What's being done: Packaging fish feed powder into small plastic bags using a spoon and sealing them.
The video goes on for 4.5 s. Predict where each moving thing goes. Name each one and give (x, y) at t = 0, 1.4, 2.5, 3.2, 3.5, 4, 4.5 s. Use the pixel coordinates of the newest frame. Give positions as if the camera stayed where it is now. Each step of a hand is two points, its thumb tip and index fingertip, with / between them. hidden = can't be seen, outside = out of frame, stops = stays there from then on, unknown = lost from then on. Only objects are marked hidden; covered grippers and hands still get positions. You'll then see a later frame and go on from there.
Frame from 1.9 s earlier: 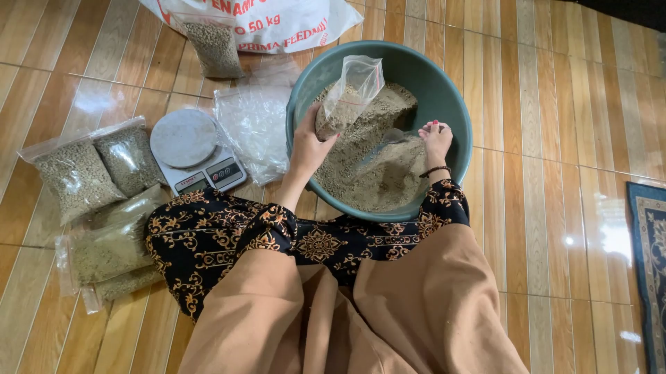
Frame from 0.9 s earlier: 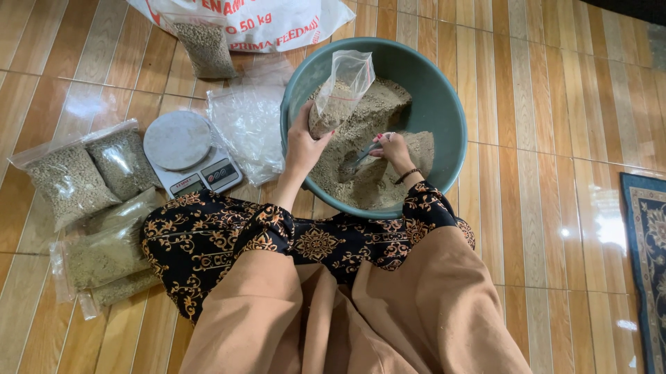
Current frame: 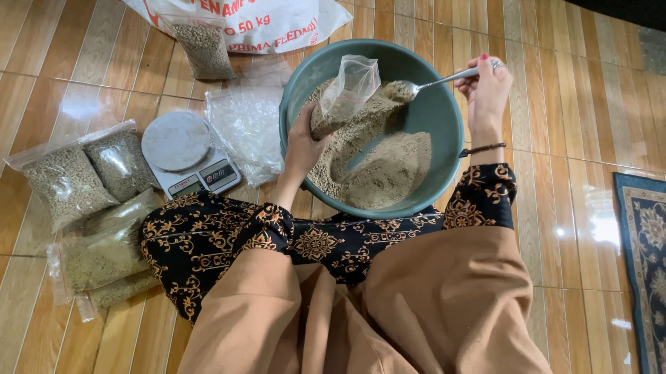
metal spoon: (434, 83) (421, 103) (358, 157) (361, 159) (361, 158) (368, 151) (439, 95)
right hand: (482, 57)/(474, 64) (451, 79)/(441, 90) (372, 134)/(366, 142) (379, 138)/(373, 146) (380, 136)/(374, 145) (396, 126)/(388, 134) (483, 71)/(473, 79)

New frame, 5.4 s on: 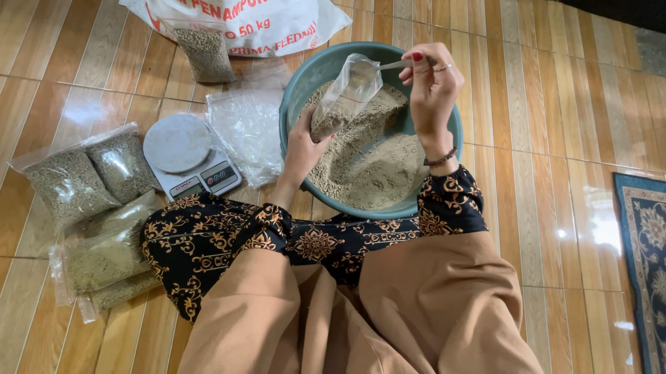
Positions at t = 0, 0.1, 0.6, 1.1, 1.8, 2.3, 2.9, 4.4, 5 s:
open clear zip bag of fish feed: (343, 99) (342, 98) (342, 98) (343, 96) (342, 97) (342, 97) (344, 100) (309, 92) (308, 90)
metal spoon: (387, 66) (398, 62) (420, 108) (411, 131) (359, 159) (383, 139) (442, 63) (419, 105) (395, 136)
left hand: (334, 136)/(320, 105) (335, 135)/(320, 104) (331, 130)/(319, 106) (332, 129)/(320, 105) (331, 129)/(319, 105) (331, 130)/(318, 105) (333, 137)/(318, 107) (325, 127)/(298, 99) (330, 130)/(292, 98)
right hand: (413, 53)/(404, 54) (438, 52)/(426, 51) (447, 95)/(436, 100) (430, 115)/(422, 123) (376, 137)/(369, 143) (416, 117)/(405, 123) (507, 40)/(495, 47) (446, 91)/(435, 97) (417, 116)/(409, 122)

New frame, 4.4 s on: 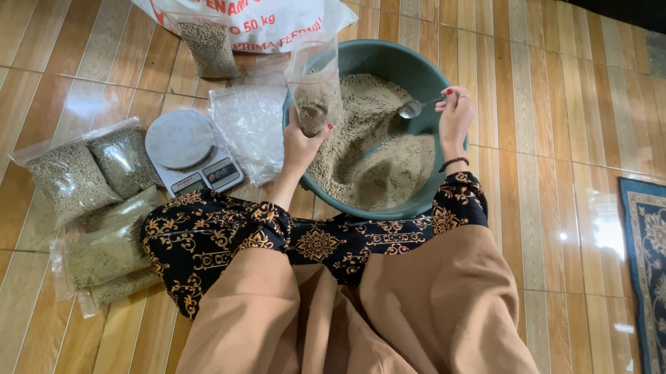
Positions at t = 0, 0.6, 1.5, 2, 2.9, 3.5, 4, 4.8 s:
open clear zip bag of fish feed: (315, 88) (314, 86) (319, 89) (324, 92) (340, 98) (337, 95) stops
metal spoon: (426, 104) (400, 134) (364, 156) (405, 112) (395, 44) (453, 23) (424, 121) (376, 149)
left hand: (330, 124)/(304, 94) (335, 127)/(298, 94) (338, 128)/(308, 96) (339, 126)/(316, 97) (339, 139)/(325, 108) (337, 138)/(323, 104) (339, 127)/(322, 101) (340, 130)/(321, 103)
right hand: (453, 90)/(443, 95) (423, 115)/(414, 121) (385, 126)/(377, 135) (453, 83)/(438, 93) outside/(424, 9) (532, 12)/(516, 5) (445, 106)/(437, 109) (397, 127)/(390, 132)

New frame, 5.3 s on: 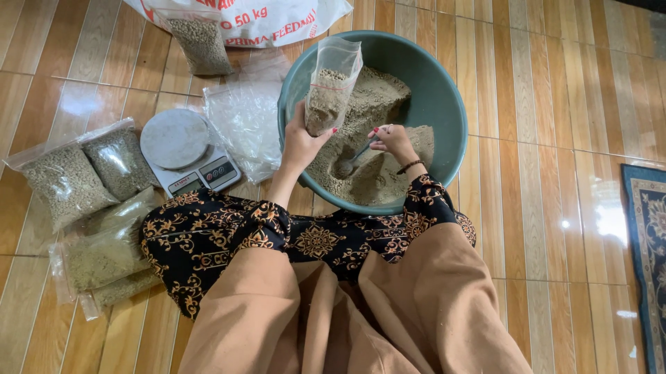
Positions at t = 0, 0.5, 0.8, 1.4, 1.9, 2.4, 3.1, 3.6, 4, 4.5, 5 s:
open clear zip bag of fish feed: (331, 88) (333, 89) (336, 91) (336, 95) (310, 88) (320, 125) (318, 121) (320, 122) (326, 123) (346, 124) (350, 126)
metal spoon: (359, 154) (398, 115) (430, 72) (388, 49) (448, 46) (397, 129) (360, 152) (356, 154) (375, 147) (441, 83) (401, 78)
left hand: (335, 125)/(316, 98) (336, 125)/(319, 98) (336, 134)/(321, 101) (334, 135)/(319, 102) (329, 131)/(305, 93) (339, 157)/(309, 123) (342, 161)/(308, 127) (342, 153)/(310, 121) (340, 148)/(319, 127) (345, 164)/(336, 134) (347, 166)/(336, 132)
right hand: (379, 127)/(372, 135) (436, 89)/(423, 97) (489, 38)/(475, 48) (437, 17)/(423, 23) (520, 46)/(503, 44) (430, 114)/(418, 118) (373, 130)/(366, 137) (375, 132)/(368, 139) (406, 120)/(397, 128) (503, 44)/(492, 55) (434, 50)/(426, 51)

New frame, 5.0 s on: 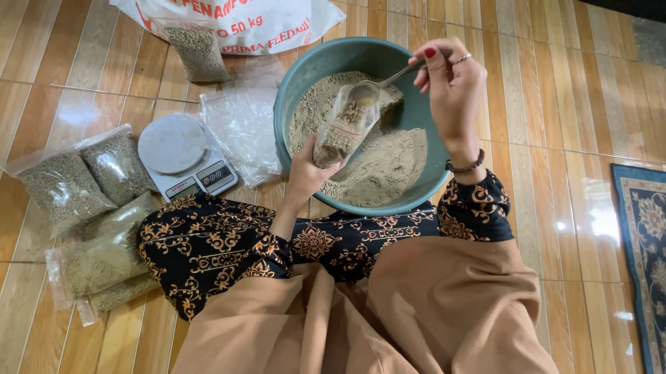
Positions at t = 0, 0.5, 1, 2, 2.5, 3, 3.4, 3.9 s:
open clear zip bag of fish feed: (344, 127) (329, 120) (327, 121) (327, 119) (328, 122) (337, 122) (338, 123) (327, 117)
metal spoon: (393, 78) (414, 89) (409, 122) (350, 158) (366, 149) (430, 78) (394, 74) (404, 139)
left hand: (342, 166)/(331, 133) (333, 154)/(314, 127) (332, 149)/(315, 128) (330, 149)/(312, 126) (332, 150)/(313, 128) (334, 159)/(319, 130) (335, 159)/(319, 132) (331, 149)/(316, 127)
right hand: (425, 50)/(417, 51) (445, 69)/(437, 72) (425, 106)/(419, 108) (368, 129)/(362, 137) (393, 116)/(386, 127) (497, 41)/(484, 53) (435, 47)/(424, 52) (431, 125)/(420, 133)

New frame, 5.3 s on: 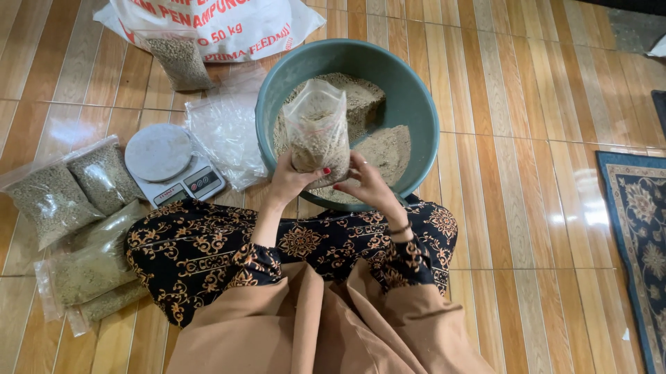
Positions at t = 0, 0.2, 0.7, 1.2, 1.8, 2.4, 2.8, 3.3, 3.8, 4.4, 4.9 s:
open clear zip bag of fish feed: (317, 134) (333, 127) (339, 127) (347, 132) (344, 135) (339, 139) (340, 142) (337, 143) (339, 151) (338, 152) (332, 146)
left hand: (338, 172)/(325, 143) (337, 163)/(331, 137) (341, 170)/(332, 142) (341, 174)/(332, 145) (339, 171)/(333, 154) (336, 173)/(333, 148) (337, 176)/(333, 146) (334, 171)/(331, 148) (345, 182)/(333, 139) (344, 181)/(334, 142) (344, 150)/(336, 123)
right hand: (331, 184)/(335, 154) (329, 175)/(352, 177) (338, 171)/(344, 157) (343, 175)/(348, 152) (345, 176)/(348, 152) (344, 172)/(348, 155) (342, 179)/(347, 153) (341, 174)/(345, 154) (339, 184)/(343, 153) (334, 184)/(335, 166) (333, 181)/(337, 166)

